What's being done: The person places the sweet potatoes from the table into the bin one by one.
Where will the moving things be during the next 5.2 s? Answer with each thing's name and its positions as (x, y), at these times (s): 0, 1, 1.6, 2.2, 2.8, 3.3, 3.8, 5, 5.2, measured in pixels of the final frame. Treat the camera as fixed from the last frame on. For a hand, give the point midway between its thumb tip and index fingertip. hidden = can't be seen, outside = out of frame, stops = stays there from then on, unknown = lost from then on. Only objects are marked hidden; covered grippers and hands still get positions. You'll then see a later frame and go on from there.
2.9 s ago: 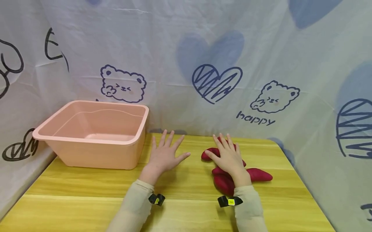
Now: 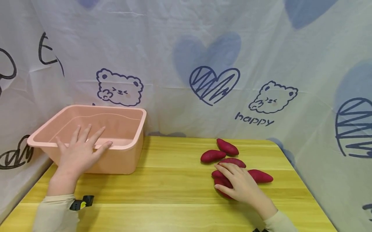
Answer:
red sweet potato: (227, 189) (226, 189) (226, 192) (225, 192) (223, 192) (220, 189) (215, 183) (187, 161) (182, 158)
right hand: (212, 173) (215, 183) (213, 187) (213, 187) (212, 187) (208, 184) (203, 178) (177, 158) (173, 155)

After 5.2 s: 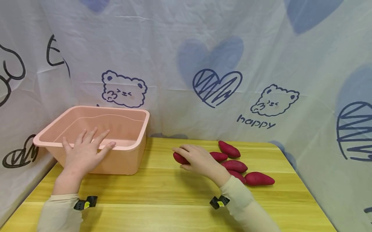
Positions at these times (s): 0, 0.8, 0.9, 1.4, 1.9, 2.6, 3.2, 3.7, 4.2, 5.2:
red sweet potato: (185, 159) (170, 146) (168, 145) (157, 138) (143, 133) (124, 126) (117, 125) (122, 125) (124, 127) (125, 145)
right hand: (175, 156) (162, 144) (161, 142) (151, 135) (138, 131) (120, 124) (113, 123) (118, 124) (118, 123) (121, 121)

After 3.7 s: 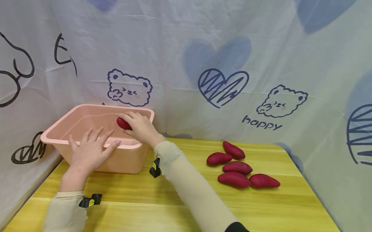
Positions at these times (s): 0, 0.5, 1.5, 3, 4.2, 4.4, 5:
red sweet potato: (127, 124) (129, 126) (130, 144) stops
right hand: (123, 122) (123, 122) (126, 120) (145, 127) (184, 146) (190, 150) (207, 160)

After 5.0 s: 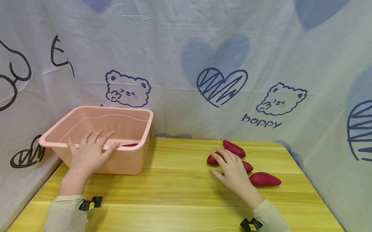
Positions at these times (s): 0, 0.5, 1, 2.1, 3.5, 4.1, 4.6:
red sweet potato: (235, 179) (235, 179) (235, 179) (234, 180) (216, 168) (201, 157) (185, 148)
right hand: (208, 159) (217, 166) (220, 173) (223, 175) (206, 164) (192, 154) (178, 144)

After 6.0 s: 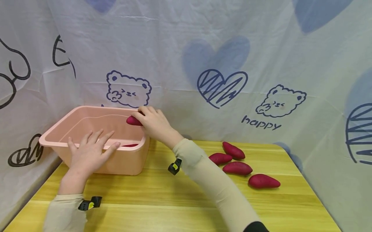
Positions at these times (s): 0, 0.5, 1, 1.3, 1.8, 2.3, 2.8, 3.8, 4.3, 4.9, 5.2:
red sweet potato: (139, 121) (127, 118) (126, 122) (126, 123) (127, 129) (133, 141) stops
right hand: (137, 120) (125, 118) (124, 121) (124, 121) (124, 122) (125, 122) (127, 121) (136, 124) (144, 125) (158, 129) (167, 132)

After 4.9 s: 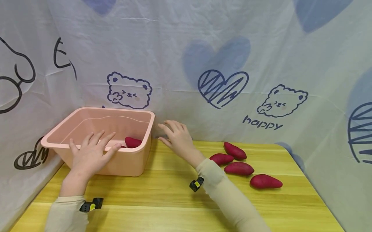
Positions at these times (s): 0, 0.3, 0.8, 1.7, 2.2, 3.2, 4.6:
red sweet potato: (221, 160) (221, 160) (221, 160) (221, 160) (221, 160) (219, 160) (215, 155)
right hand: (159, 130) (168, 133) (181, 139) (200, 149) (206, 154) (210, 158) (205, 154)

